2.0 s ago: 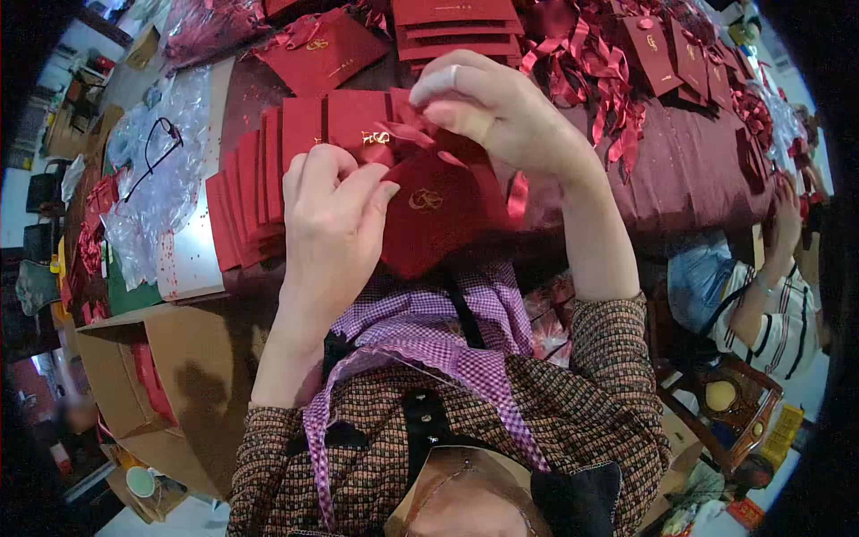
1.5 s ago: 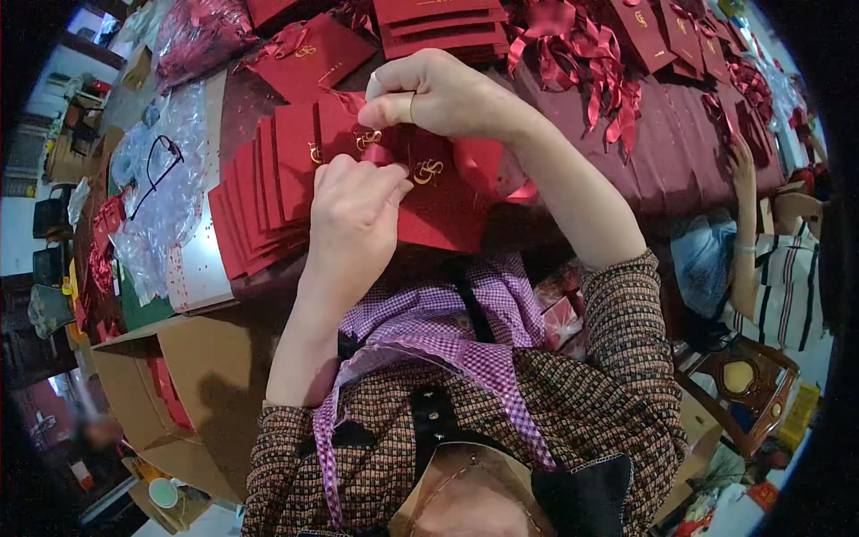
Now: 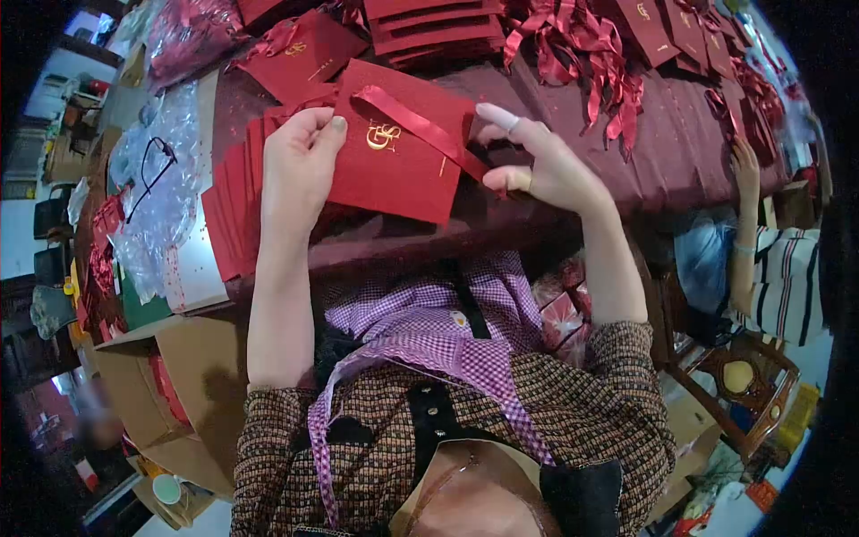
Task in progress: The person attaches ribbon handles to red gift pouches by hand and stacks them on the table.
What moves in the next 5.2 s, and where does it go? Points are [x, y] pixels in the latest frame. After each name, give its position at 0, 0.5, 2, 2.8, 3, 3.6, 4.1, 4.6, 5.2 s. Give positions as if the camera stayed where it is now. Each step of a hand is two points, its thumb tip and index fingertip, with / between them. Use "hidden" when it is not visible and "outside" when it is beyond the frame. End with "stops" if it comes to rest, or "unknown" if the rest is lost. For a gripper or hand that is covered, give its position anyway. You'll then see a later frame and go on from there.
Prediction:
red gift pouch with gold logo: [399, 145] [410, 147] [424, 153] [439, 148] [438, 151] [437, 151] [437, 154] [437, 150] [442, 146]
red satin ribbon: [423, 128] [429, 120] [464, 101] [435, 126] [432, 129] [425, 131] [429, 128] [426, 122] [440, 118]
left hand: [338, 120]/[342, 116] [322, 131]/[319, 124] [366, 160]/[357, 162] [377, 174]/[375, 153] [380, 182]/[378, 154] [384, 180]/[382, 172] [382, 186]/[371, 149] [384, 185]/[378, 162] [392, 191]/[389, 168]
right hand: [490, 174]/[481, 109] [514, 159]/[496, 149] [588, 107]/[574, 83] [434, 195]/[433, 184] [424, 194]/[430, 185] [414, 198]/[420, 180] [420, 174]/[429, 171] [412, 174]/[424, 170] [415, 180]/[428, 180]

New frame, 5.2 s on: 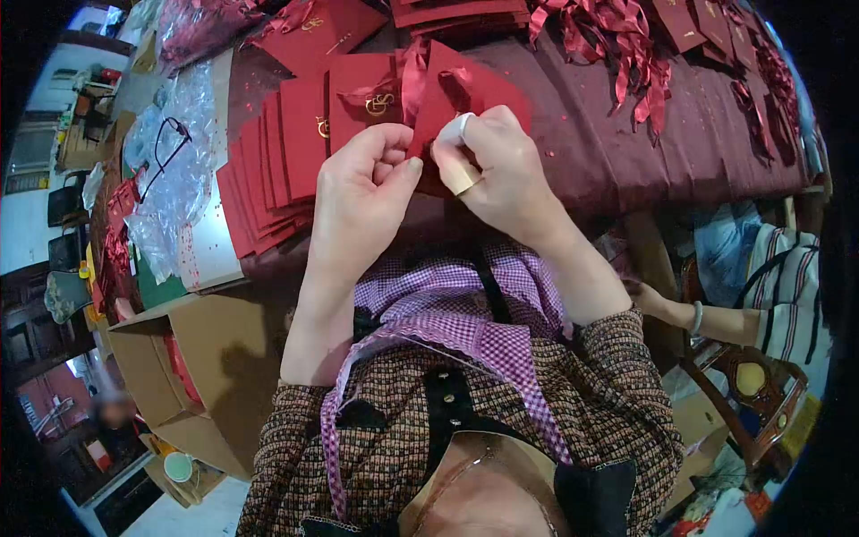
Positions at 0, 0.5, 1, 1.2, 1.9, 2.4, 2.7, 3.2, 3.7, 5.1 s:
red gift pouch with gold logo: [467, 118] [464, 125] [476, 182] [475, 218] [415, 200] [388, 245] [440, 252] [529, 226] [493, 231] [291, 45]
red satin ribbon: [464, 89] [466, 94] [472, 188] [480, 216] [420, 149] [413, 215] [468, 230] [520, 199] [505, 187] [266, 24]
left hand: [414, 164]/[410, 140] [408, 162]/[420, 141] [423, 182]/[428, 171] [417, 198]/[428, 188] [385, 193]/[391, 156] [343, 232]/[350, 200] [369, 221]/[371, 188] [462, 189]/[462, 154] [431, 190]/[447, 166] [241, 186]/[245, 172]
right hand: [438, 153]/[452, 153] [455, 164]/[458, 157] [464, 162]/[446, 126] [462, 175]/[466, 161] [424, 135]/[412, 122] [426, 179]/[400, 140] [468, 215]/[439, 182] [575, 195]/[550, 189] [580, 103]/[576, 100] [340, 41]/[320, 46]

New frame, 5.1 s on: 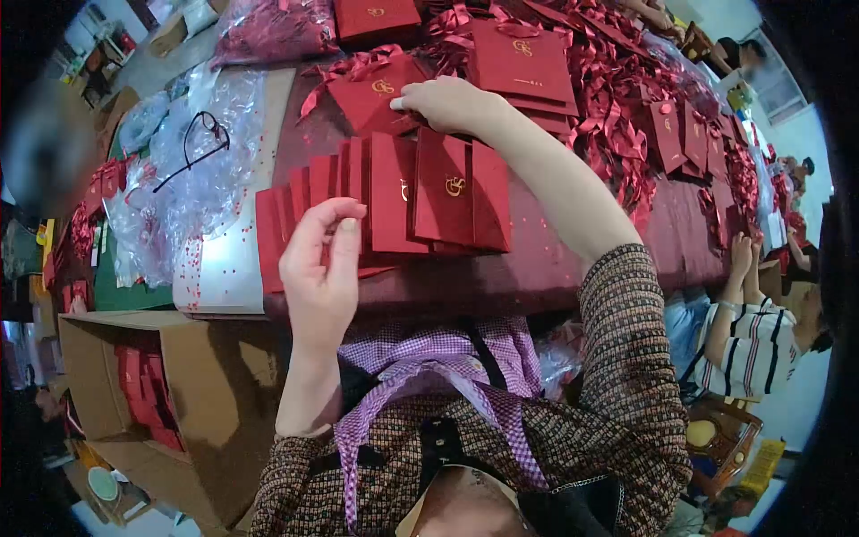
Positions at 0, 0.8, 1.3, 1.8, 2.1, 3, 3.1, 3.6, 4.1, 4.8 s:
red gift pouch with gold logo: [460, 191] [460, 191] [465, 193] [464, 218] [471, 224] [503, 236] [504, 236] [511, 260] [492, 253] [483, 227]
red satin ribbon: hidden hidden [618, 173] [587, 184] [574, 189] [589, 197] [593, 198] [613, 201] [507, 196] [510, 198]
left hand: [350, 222]/[354, 209] [452, 186]/[421, 162] [445, 171]/[419, 153] [444, 182]/[428, 172] [450, 190]/[442, 172] [479, 203]/[482, 184] [478, 201]/[485, 182] [483, 209]/[485, 204] [393, 151]/[388, 139] [448, 206]/[439, 206]
right hand: [424, 113]/[399, 108] [636, 212]/[630, 195] [597, 210]/[595, 195] [507, 194]/[507, 185] [487, 187]/[490, 180] [509, 191]/[513, 186] [511, 195]/[515, 186] [515, 198]/[506, 185] [526, 189]/[521, 186] [556, 220]/[553, 201]

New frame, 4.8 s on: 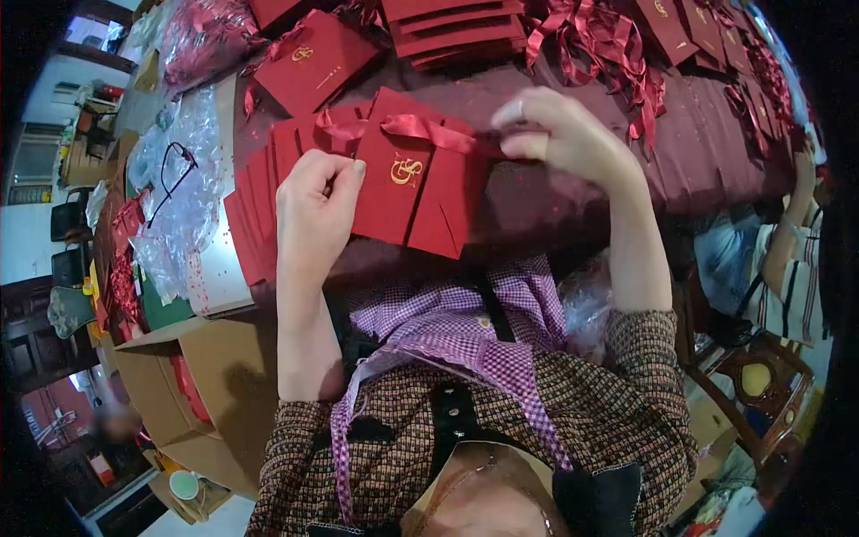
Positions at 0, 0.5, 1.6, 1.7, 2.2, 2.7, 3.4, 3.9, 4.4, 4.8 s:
red gift pouch with gold logo: [419, 175] [418, 165] [427, 156] [425, 154] [425, 137] [411, 157] [460, 248] [453, 263] [457, 263] [456, 199]
red satin ribbon: [436, 134] [446, 117] [426, 107] [425, 107] [412, 100] [408, 107] [436, 236] [374, 222] [445, 209] hidden
left hand: [357, 166]/[351, 169] [356, 150]/[350, 150] [377, 186]/[376, 147] [378, 186]/[378, 146] [370, 181]/[370, 165] [359, 192]/[369, 170] [383, 230]/[391, 224] [290, 161]/[295, 189] [418, 214]/[417, 177] [368, 169]/[360, 141]
right hand: [514, 144]/[505, 122] [589, 150]/[560, 127] [416, 190]/[425, 183] [417, 187]/[422, 179] [402, 179]/[414, 166] [406, 189]/[406, 182] [429, 220]/[429, 203] [462, 258]/[463, 251] [457, 196]/[458, 183] [516, 64]/[503, 53]

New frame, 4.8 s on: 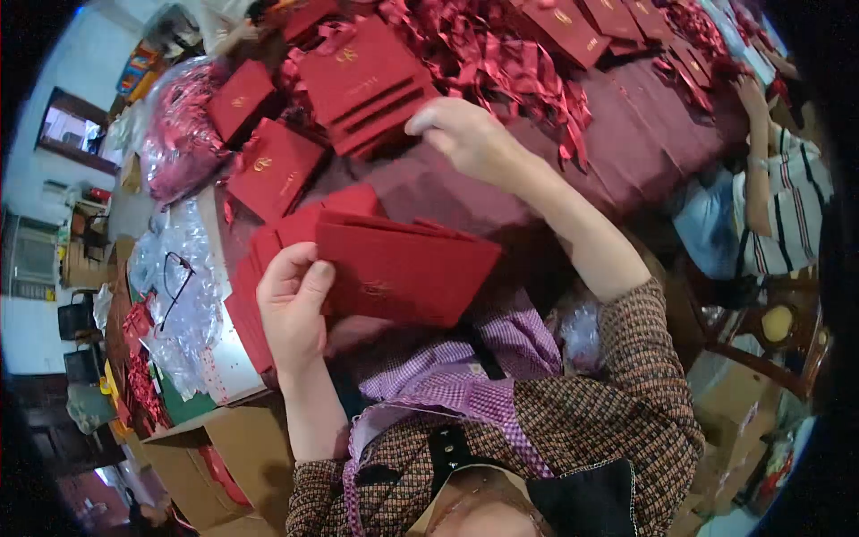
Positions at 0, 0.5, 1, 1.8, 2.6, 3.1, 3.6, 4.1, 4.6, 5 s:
red gift pouch with gold logo: [400, 273] [379, 249] [364, 250] [368, 265] [374, 265] [374, 267] [378, 270] [385, 268] stops
red satin ribbon: hidden [471, 88] [422, 231] [431, 179] [434, 180] [436, 187] [438, 191] [440, 192] [444, 190] [448, 193]
left hand: [324, 265]/[313, 244] [314, 248]/[311, 235] [315, 245]/[311, 227] [325, 251]/[317, 232] [326, 250]/[319, 228] [324, 255]/[320, 240] [337, 259]/[330, 239] [336, 253]/[333, 240] [338, 257]/[336, 244] [342, 258]/[339, 242]
right hand: [430, 136]/[415, 131] [466, 138]/[460, 134] [383, 206]/[366, 190] [342, 235]/[343, 222] [352, 225]/[346, 208] [354, 236]/[355, 228] [354, 241]/[358, 233] [353, 235]/[358, 227] [360, 235]/[365, 226] [365, 238]/[366, 231]

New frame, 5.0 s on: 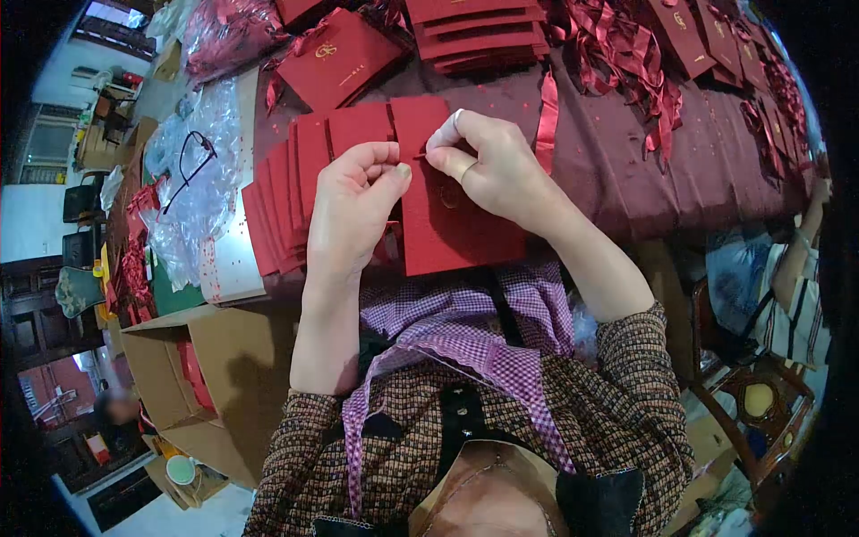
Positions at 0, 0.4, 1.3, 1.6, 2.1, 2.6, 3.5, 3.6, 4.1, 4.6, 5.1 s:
red gift pouch with gold logo: [454, 195] [446, 197] [429, 209] [423, 235] [429, 296] [391, 321] [394, 247] [396, 246] [445, 206] [447, 200] [445, 170]
red satin ribbon: [545, 134] [538, 115] [517, 98] [514, 108] [411, 230] [344, 315] [390, 212] [395, 200] [421, 148] [454, 146] [452, 123]
left hand: [406, 166]/[404, 147] [404, 169]/[405, 152] [392, 176]/[391, 147] [380, 189]/[379, 176] [401, 239]/[415, 222] [354, 223]/[366, 239] [374, 228]/[349, 221] [367, 221]/[337, 205] [269, 193]/[268, 158] [391, 191]/[382, 176] [383, 173]/[373, 170]
right hand: [438, 151]/[440, 144] [436, 165]/[435, 155] [420, 158]/[426, 149] [416, 194]/[417, 157] [412, 254]/[390, 194] [372, 301]/[403, 240] [382, 166]/[400, 154] [400, 160]/[409, 151] [435, 132]/[436, 133] [416, 129]/[416, 127] [514, 136]/[514, 111]

